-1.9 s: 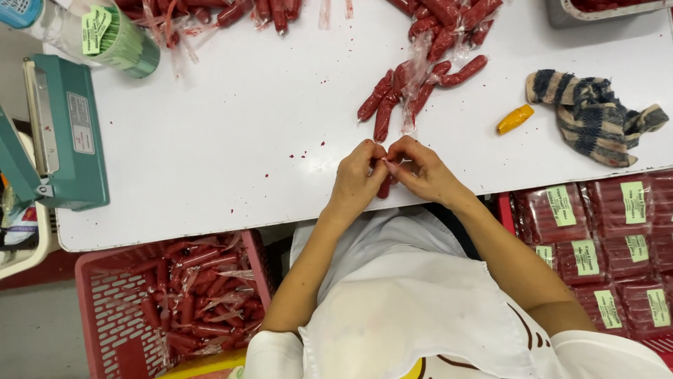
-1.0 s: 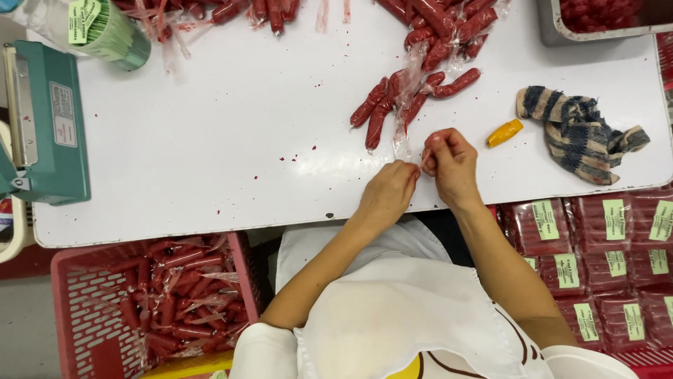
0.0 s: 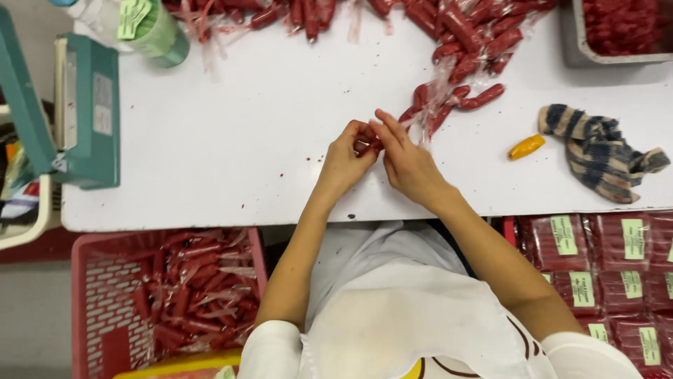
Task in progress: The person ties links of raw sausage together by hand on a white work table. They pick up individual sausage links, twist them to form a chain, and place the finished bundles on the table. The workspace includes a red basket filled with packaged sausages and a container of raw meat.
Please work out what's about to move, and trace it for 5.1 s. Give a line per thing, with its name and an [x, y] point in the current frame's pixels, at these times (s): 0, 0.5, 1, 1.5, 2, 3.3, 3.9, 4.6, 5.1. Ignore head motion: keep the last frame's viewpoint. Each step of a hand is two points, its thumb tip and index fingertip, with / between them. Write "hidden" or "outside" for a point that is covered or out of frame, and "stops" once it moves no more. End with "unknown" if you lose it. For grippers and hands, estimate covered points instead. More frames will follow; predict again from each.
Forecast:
red sausage in clear casing: [367, 144] [415, 195] [432, 133] [461, 141] [429, 124] [413, 151] [370, 175] [414, 138] hidden
left hand: [377, 151]/[373, 137] [448, 165]/[446, 184] [433, 126]/[435, 134] [486, 116]/[478, 128] [434, 122]/[431, 124] [411, 152]/[411, 152] [370, 157]/[374, 158] [414, 126]/[419, 128] [223, 213]/[212, 220]
right hand: [388, 148]/[373, 122] [448, 141]/[456, 147] [437, 131]/[438, 117] [524, 96]/[536, 81] [513, 92]/[505, 53] [418, 153]/[417, 139] [378, 160]/[372, 152] [420, 106]/[419, 107] [486, 58]/[490, 41]

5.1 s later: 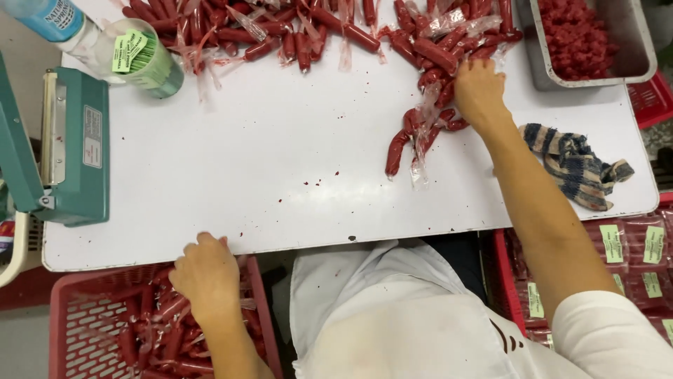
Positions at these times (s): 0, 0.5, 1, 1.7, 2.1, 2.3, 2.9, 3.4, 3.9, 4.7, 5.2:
red sausage in clear casing: hidden [437, 170] [354, 194] [495, 159] [414, 162] [393, 196] [405, 209] [384, 206] [396, 204] hidden hidden
red sausage in clear casing: [427, 140] [427, 140] [427, 140] [427, 140] [427, 140] [427, 140] [427, 140] [427, 140] [427, 140] [423, 144] [425, 209]
left hand: [221, 240]/[208, 248] [445, 146]/[446, 143] [357, 166]/[368, 167] [508, 135]/[503, 145] [415, 160]/[413, 160] [387, 204]/[390, 201] [407, 196]/[404, 188] [384, 189]/[383, 188] [400, 196]/[403, 197] [275, 232]/[261, 234] [445, 183]/[449, 190]
right hand: [465, 82]/[467, 67] [441, 131]/[452, 121] [364, 179]/[344, 154] [558, 86]/[563, 95] [485, 114]/[482, 91] [406, 188]/[403, 190] [416, 187]/[412, 197] [390, 194]/[384, 188] [399, 187]/[395, 186] [423, 154]/[426, 150] [449, 154]/[459, 161]

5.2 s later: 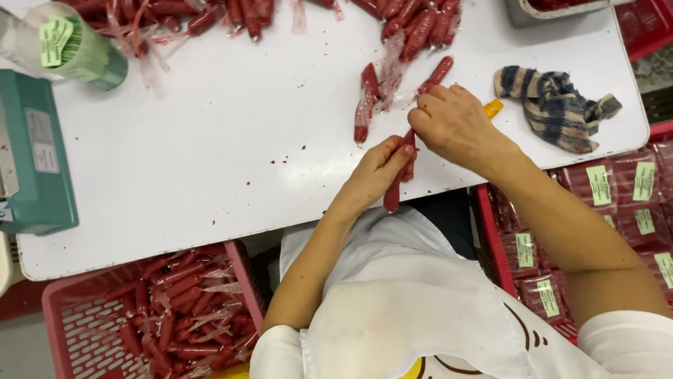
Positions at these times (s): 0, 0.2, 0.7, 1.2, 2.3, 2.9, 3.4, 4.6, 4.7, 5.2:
red sausage in clear casing: [397, 177] [385, 185] [368, 128] [445, 109] [376, 176] [360, 180] [387, 171] hidden hidden hidden
red sausage in clear casing: [437, 74] [437, 74] [437, 74] [437, 74] [437, 74] [437, 74] [437, 74] [423, 159] [419, 190] [343, 157]
left hand: [411, 147]/[418, 154] [403, 153]/[406, 176] [362, 118]/[365, 126] [471, 68]/[460, 80] [375, 158]/[371, 150] [356, 161]/[354, 161] [391, 162]/[394, 160] [425, 151]/[429, 166] [435, 162]/[442, 177] [343, 160]/[341, 159]
right hand: [415, 115]/[427, 121] [402, 114]/[408, 122] [368, 126]/[372, 117] [511, 32]/[515, 31] [384, 153]/[381, 161] [365, 163]/[359, 158] [393, 151]/[390, 151] [439, 109]/[427, 115] [453, 104]/[442, 110] [354, 161]/[331, 143]

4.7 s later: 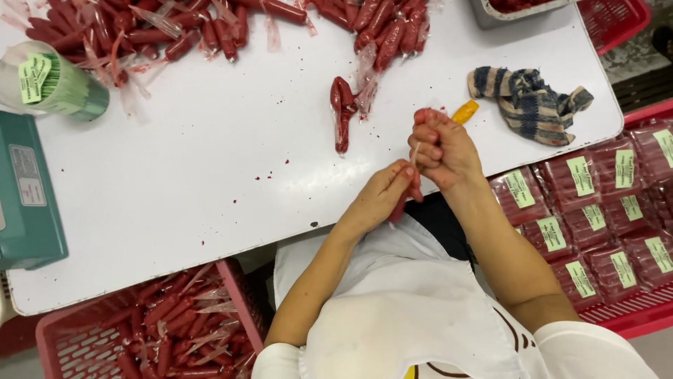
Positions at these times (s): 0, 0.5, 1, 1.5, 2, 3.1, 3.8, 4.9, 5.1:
red sausage in clear casing: [403, 197] [331, 166] [347, 176] [358, 189] [344, 187] hidden hidden hidden hidden
red sausage in clear casing: [390, 44] [390, 44] [390, 44] [390, 44] [390, 44] [388, 44] [384, 181] [352, 189] [350, 193]
left hand: [413, 169]/[422, 183] [325, 173]/[323, 171] [350, 176]/[345, 172] [350, 169]/[349, 169] [332, 172]/[332, 173] [237, 232]/[229, 236] [399, 141]/[404, 157] [355, 172]/[351, 167] [340, 178]/[337, 177]
right hand: [426, 111]/[416, 117] [334, 174]/[309, 158] [356, 183]/[363, 185] [362, 165]/[355, 169] [344, 168]/[337, 162] [385, 70]/[383, 76] [403, 138]/[401, 135] [359, 167]/[359, 174] [353, 175]/[344, 163]

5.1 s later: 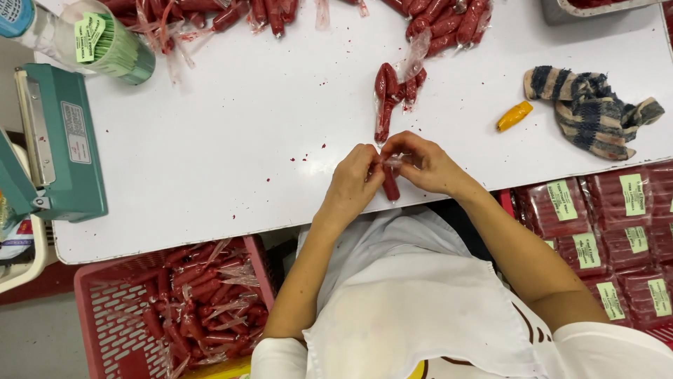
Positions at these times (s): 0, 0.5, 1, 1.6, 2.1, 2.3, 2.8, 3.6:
red sausage in clear casing: [389, 182] [364, 178] [427, 152] [371, 168] [381, 175] [387, 174] [377, 178] [390, 184]
left hand: [378, 166]/[376, 164] [361, 159]/[362, 160] [419, 146]/[425, 150] [374, 142]/[374, 134] [382, 158]/[378, 115] [382, 157]/[381, 111] [374, 155]/[374, 149] [383, 153]/[387, 147]
right hand: [391, 164]/[384, 151] [375, 158]/[363, 154] [424, 147]/[418, 141] [376, 137]/[373, 128] [395, 148]/[382, 144] [400, 150]/[384, 142] [385, 148]/[376, 139] [397, 153]/[389, 154]

